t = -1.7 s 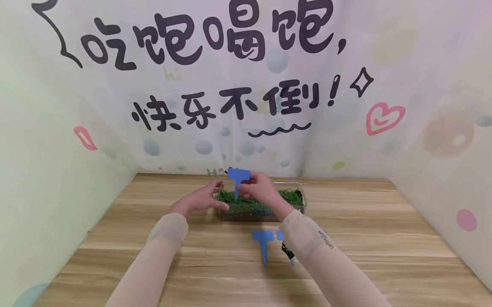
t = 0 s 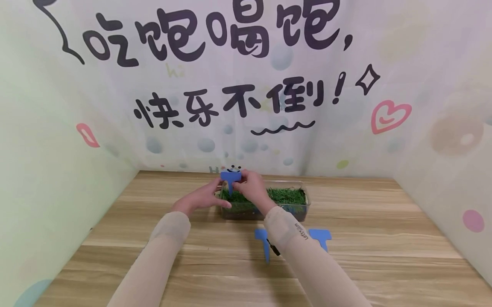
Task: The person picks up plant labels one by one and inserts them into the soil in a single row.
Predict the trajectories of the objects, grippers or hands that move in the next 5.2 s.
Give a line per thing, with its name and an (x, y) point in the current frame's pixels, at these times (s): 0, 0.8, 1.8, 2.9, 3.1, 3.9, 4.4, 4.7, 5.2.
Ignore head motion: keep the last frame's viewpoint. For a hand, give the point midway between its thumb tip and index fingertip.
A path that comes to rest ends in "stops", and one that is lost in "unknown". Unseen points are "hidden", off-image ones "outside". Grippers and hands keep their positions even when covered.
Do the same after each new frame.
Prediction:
blue T-shaped plant label: (231, 180) (231, 185) (231, 188) stops
right hand: (232, 183) (232, 190) (234, 193) (236, 194) (236, 194) (233, 192) (236, 191) stops

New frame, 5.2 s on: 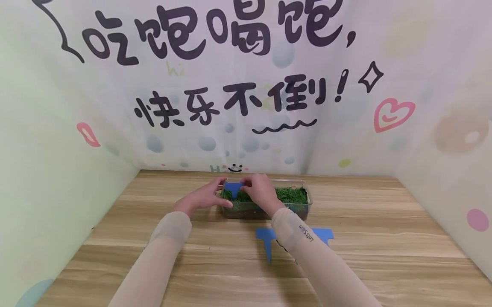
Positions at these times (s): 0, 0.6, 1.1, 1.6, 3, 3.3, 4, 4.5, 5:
right hand: (239, 187) (239, 186) (243, 186) (249, 186) (265, 185) (268, 186) (273, 187) (275, 188) (277, 190)

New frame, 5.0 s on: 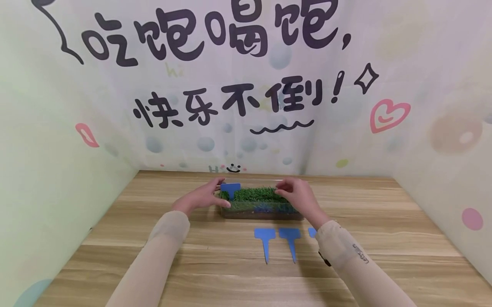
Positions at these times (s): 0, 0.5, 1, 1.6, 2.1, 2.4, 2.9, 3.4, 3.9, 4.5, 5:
right hand: (275, 189) (276, 191) (276, 192) (277, 194) (278, 194) (279, 194) (280, 194) (278, 193) (275, 195) (276, 201) (275, 206)

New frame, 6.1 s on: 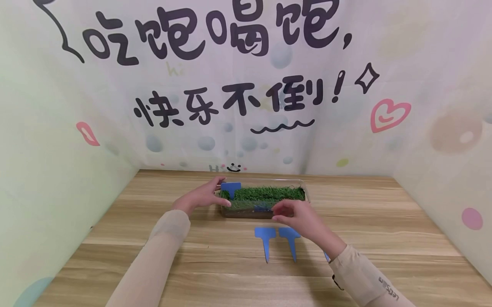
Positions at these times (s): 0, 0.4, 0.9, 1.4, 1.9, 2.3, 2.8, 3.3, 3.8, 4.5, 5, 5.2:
right hand: (272, 215) (271, 218) (270, 221) (269, 223) (268, 226) (268, 228) (267, 230) (267, 233) (267, 235) (266, 238) stops

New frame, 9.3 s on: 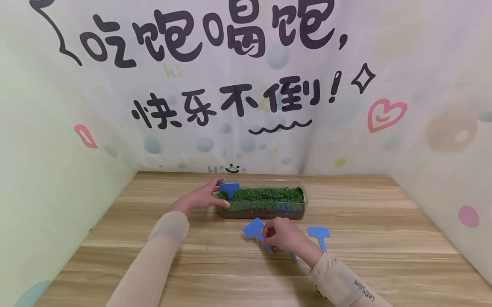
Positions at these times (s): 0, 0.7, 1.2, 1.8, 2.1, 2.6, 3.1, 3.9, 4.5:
blue T-shaped plant label: (258, 233) (257, 233) (258, 229) (258, 227) (258, 224) (257, 217) (258, 211) (257, 204) (257, 197)
right hand: (262, 242) (261, 242) (262, 238) (262, 235) (262, 232) (261, 224) (259, 218) (259, 212) (258, 205)

